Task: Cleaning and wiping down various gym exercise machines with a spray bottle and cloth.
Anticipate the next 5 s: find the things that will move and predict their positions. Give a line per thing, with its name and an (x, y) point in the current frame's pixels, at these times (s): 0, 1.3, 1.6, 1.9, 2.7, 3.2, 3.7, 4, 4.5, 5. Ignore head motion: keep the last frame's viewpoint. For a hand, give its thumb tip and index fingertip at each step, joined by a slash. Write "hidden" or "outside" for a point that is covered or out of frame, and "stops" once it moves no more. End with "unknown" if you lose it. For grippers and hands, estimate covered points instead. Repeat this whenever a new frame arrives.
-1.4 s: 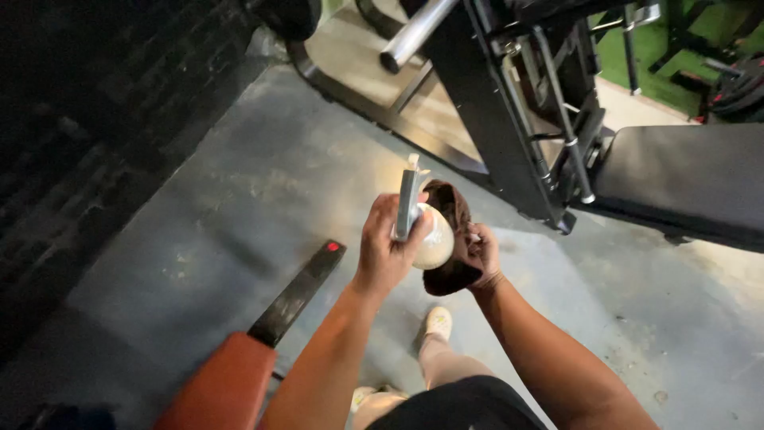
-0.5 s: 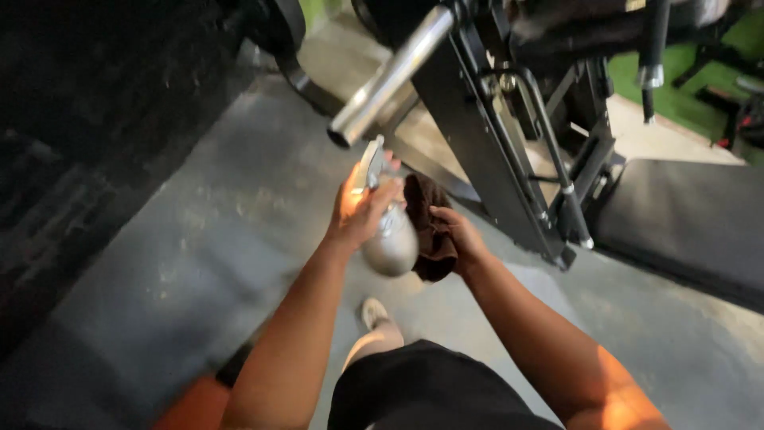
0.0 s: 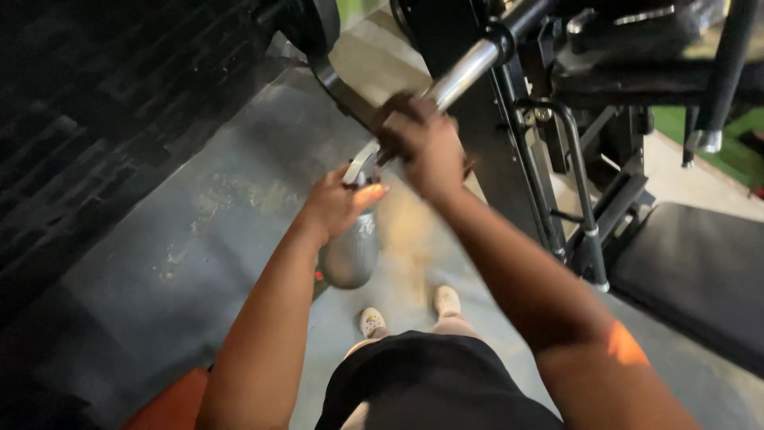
grey spray bottle: (353, 233) (391, 222) (356, 216) (330, 209) (333, 115) (369, 70) (367, 56) (370, 62) (366, 63) (372, 41)
dark brown cloth: (403, 122) (450, 72) (411, 120) (418, 96) (405, 106) (428, 87) (426, 78) (461, 38) (436, 64) (451, 49)
left hand: (381, 191)/(372, 182) (412, 170)/(399, 172) (383, 162)/(368, 157) (364, 165)/(355, 159) (371, 95)/(379, 91) (410, 54)/(416, 53) (407, 44)/(417, 43) (407, 48)/(416, 47) (407, 45)/(414, 45) (406, 36)/(414, 43)
right hand: (408, 149)/(389, 122) (446, 104)/(440, 73) (418, 159)/(386, 125) (415, 116)/(404, 105) (410, 131)/(388, 111) (440, 117)/(422, 88) (424, 110)/(416, 83) (432, 55)/(447, 46) (412, 86)/(428, 62) (431, 69)/(436, 55)

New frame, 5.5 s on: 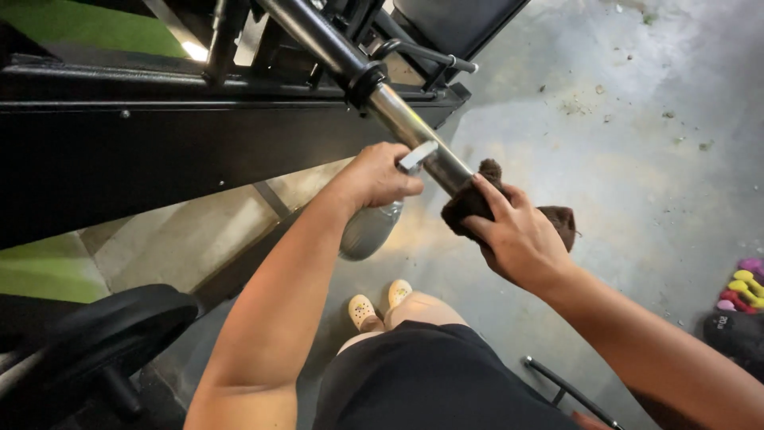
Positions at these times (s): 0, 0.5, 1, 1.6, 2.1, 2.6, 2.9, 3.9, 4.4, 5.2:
grey spray bottle: (376, 215) (344, 203) (333, 195) (312, 188) (348, 195) (367, 211) (367, 216) (391, 258) (344, 236) (298, 149)
dark brown cloth: (483, 209) (376, 93) (423, 153) (433, 161) (541, 218) (465, 193) (464, 173) (471, 199) (379, 114) outside
left hand: (417, 184)/(413, 173) (375, 163)/(365, 144) (358, 155)/(356, 136) (351, 165)/(361, 147) (389, 188)/(402, 174) (409, 203)/(423, 188) (408, 205)/(421, 186) (417, 222)/(411, 197) (363, 198)/(358, 175) (312, 104)/(311, 95)
right hand: (484, 239)/(467, 226) (380, 130)/(363, 115) (432, 177)/(419, 119) (429, 182)/(430, 126) (499, 231)/(576, 215) (468, 162)/(487, 172) (447, 188)/(482, 150) (464, 199)/(488, 143) (372, 126)/(395, 59) (357, 44)/outside

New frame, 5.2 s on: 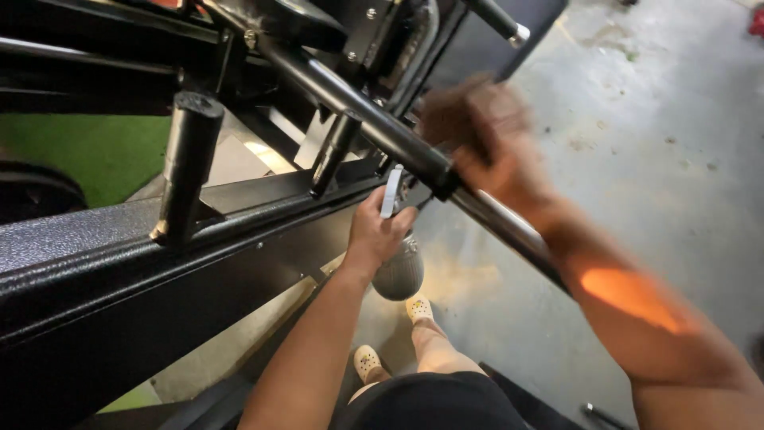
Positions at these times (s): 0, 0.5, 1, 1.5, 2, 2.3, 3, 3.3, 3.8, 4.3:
grey spray bottle: (398, 251) (398, 239) (401, 226) (398, 232) (374, 242) (374, 263) (332, 302) (320, 308) (322, 293) (323, 286)
dark brown cloth: (460, 117) (340, 107) (477, 158) (406, 141) (406, 141) (408, 146) (328, 155) (322, 163) (384, 172) (361, 215)
left hand: (410, 211)/(402, 200) (398, 198)/(384, 182) (416, 178)/(401, 177) (414, 184)/(399, 184) (383, 194)/(375, 191) (392, 216)/(385, 211) (338, 255)/(332, 235) (325, 259)/(316, 235) (323, 245)/(316, 222) (323, 234)/(314, 215)
right hand: (456, 159)/(466, 109) (344, 113)/(327, 92) (487, 141)/(458, 134) (423, 165)/(395, 136) (388, 175)/(377, 163) (415, 163)/(401, 156) (343, 197)/(306, 171) (335, 193)/(304, 174) (396, 163)/(389, 122) (376, 224)/(358, 182)

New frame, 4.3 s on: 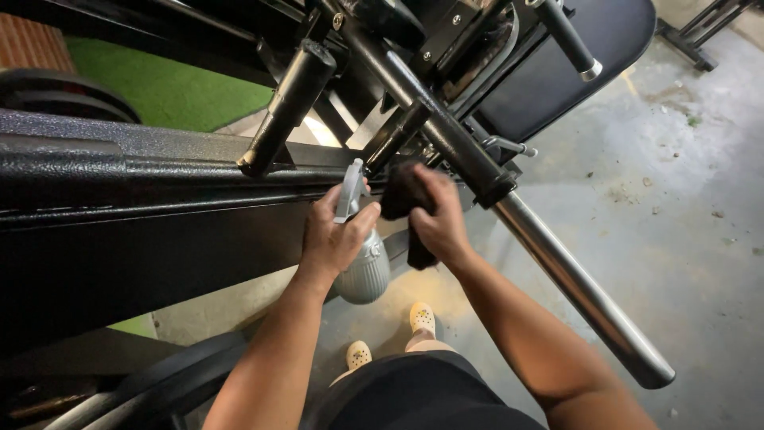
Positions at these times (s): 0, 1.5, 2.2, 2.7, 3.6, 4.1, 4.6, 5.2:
grey spray bottle: (362, 253) (369, 284) (399, 262) (369, 277) (280, 337) (174, 393) (210, 371) (258, 305)
dark brown cloth: (406, 201) (366, 183) (418, 166) (397, 182) (367, 174) (216, 181) (190, 158) (280, 134)
left hand: (375, 204)/(369, 186) (381, 238)/(366, 218) (409, 222)/(396, 216) (367, 237)/(346, 223) (287, 288)/(266, 257) (181, 331)/(171, 290) (213, 309)/(201, 260) (245, 242)/(242, 200)
right hand: (418, 212)/(411, 169) (373, 218)/(367, 203) (423, 188)/(418, 165) (404, 205)/(403, 180) (378, 198)/(375, 176) (247, 202)/(232, 167) (241, 208)/(207, 178) (274, 168)/(204, 130)

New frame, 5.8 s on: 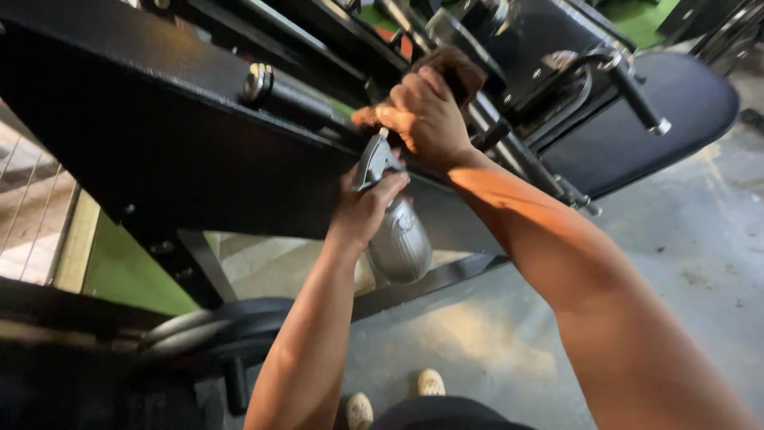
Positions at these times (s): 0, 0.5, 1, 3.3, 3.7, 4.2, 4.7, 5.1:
grey spray bottle: (395, 227) (366, 259) (365, 258) (175, 297) (212, 312) (183, 302) (154, 292) (91, 332)
dark brown cloth: (439, 84) (410, 179) (421, 184) (283, 120) (208, 155) (293, 196) (296, 175) (212, 198)
left hand: (402, 174)/(400, 153) (375, 210)/(366, 190) (381, 205)/(371, 185) (128, 226)/(117, 225) (182, 263)/(162, 240) (163, 247)/(155, 227) (150, 245)/(157, 222) (87, 275)/(93, 252)
right hand: (392, 129)/(387, 124) (405, 203)/(403, 180) (428, 207)/(428, 186) (179, 165)/(181, 150) (232, 180)/(201, 157) (283, 210)/(253, 197) (283, 149)/(286, 123) (205, 236)/(160, 205)

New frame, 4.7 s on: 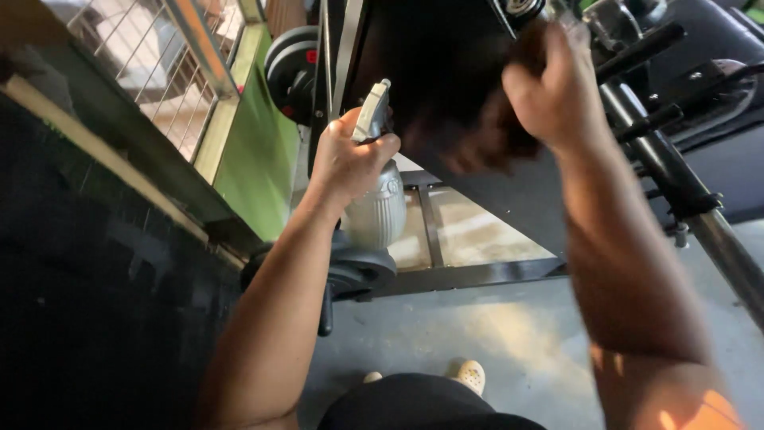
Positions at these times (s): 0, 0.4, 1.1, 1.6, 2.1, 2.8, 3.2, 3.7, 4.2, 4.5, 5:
grey spray bottle: (374, 185) (321, 205) (340, 179) (333, 171) (373, 199) (456, 213) (438, 195) (417, 202) (399, 199) (388, 214) (376, 212)
dark brown cloth: (507, 113) (404, 124) (412, 144) (386, 2) (511, 119) (523, 195) (491, 135) (512, 180) (450, 135) (468, 165) (438, 123)
left hand: (392, 141)/(391, 126) (335, 154)/(338, 138) (365, 133)/(361, 117) (352, 121)/(349, 99) (401, 158)/(394, 138) (491, 181)/(479, 179) (471, 164)/(462, 154) (451, 173)/(446, 166) (438, 161)/(428, 152) (418, 183)/(411, 172) (392, 189)/(390, 172)
right hand: (509, 85)/(517, 62) (381, 159)/(363, 120) (392, 184)/(371, 165) (372, 28)/outside (496, 118)/(518, 90) (520, 191)/(557, 195) (459, 143)/(489, 123) (521, 180)/(545, 176) (430, 151)/(456, 130) (466, 174)/(490, 159) (430, 141)/(460, 114)

